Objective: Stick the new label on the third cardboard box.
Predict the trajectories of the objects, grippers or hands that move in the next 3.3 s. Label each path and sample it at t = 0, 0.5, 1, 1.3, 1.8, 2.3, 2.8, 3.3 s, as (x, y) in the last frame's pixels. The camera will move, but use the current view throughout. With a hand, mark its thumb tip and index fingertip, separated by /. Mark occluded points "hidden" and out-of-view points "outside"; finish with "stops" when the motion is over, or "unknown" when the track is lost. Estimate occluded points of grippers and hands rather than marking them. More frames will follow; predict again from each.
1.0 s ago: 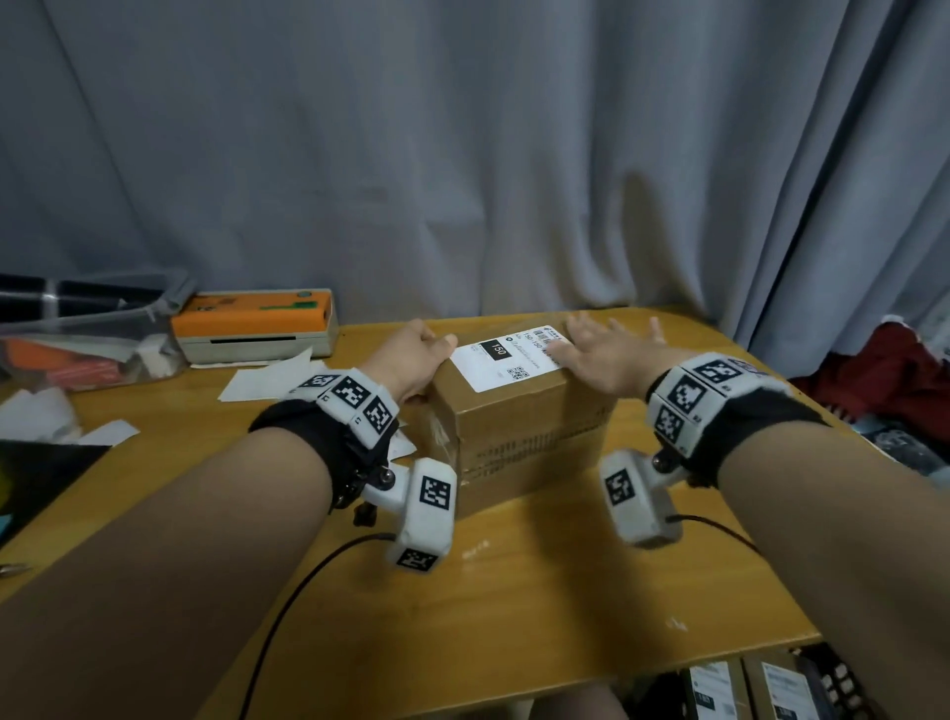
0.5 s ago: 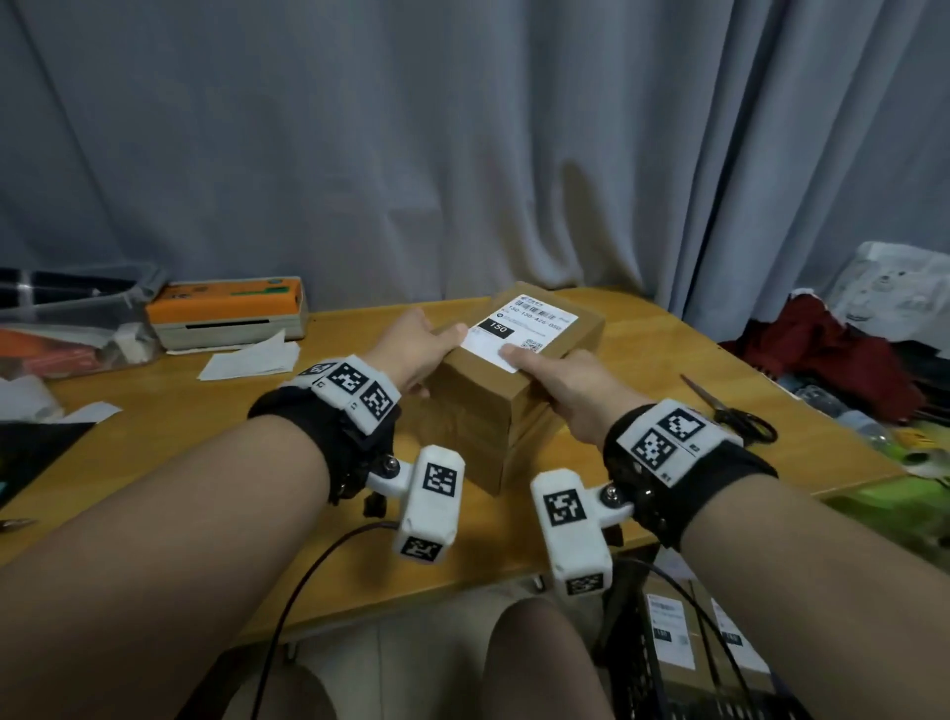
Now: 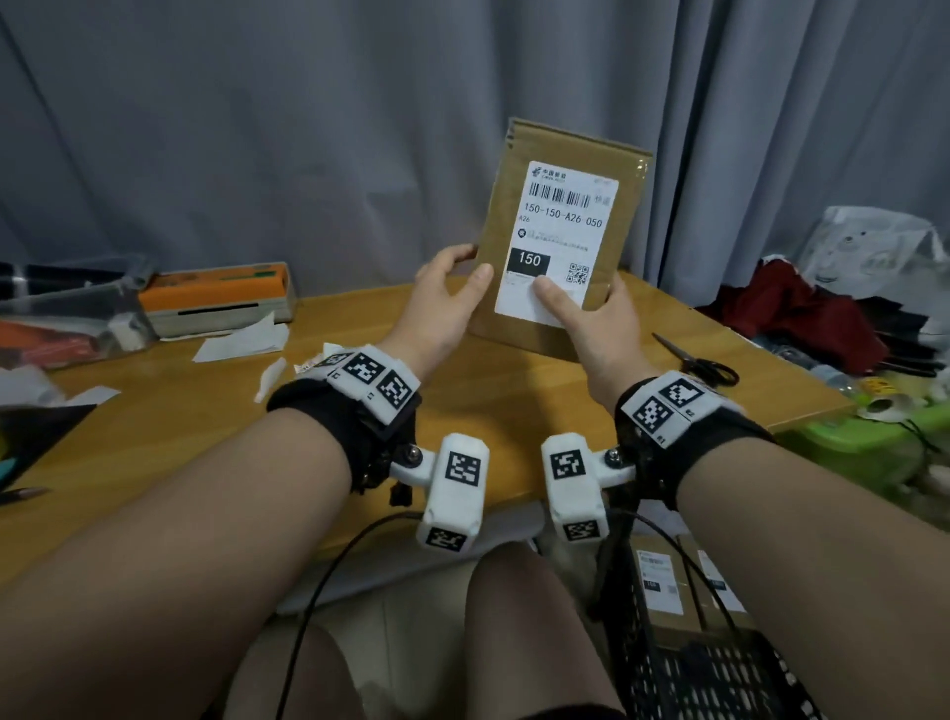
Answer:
brown cardboard box with white shipping label: (558, 240) (833, 274) outside (900, 579) (788, 664) (761, 686) (750, 663) (746, 662)
left hand: (495, 257)/(477, 246) (736, 307)/(723, 290) outside/(929, 450) (845, 574)/(829, 559) (755, 628)/(758, 636) (734, 621)/(724, 630) (745, 608)/(751, 617) (689, 569)/(688, 574)
right hand: (539, 285)/(571, 264) (835, 290)/(883, 296) outside (923, 595)/outside (807, 663)/(817, 694) (802, 713)/outside (757, 683)/(759, 692) (753, 670)/(764, 683)

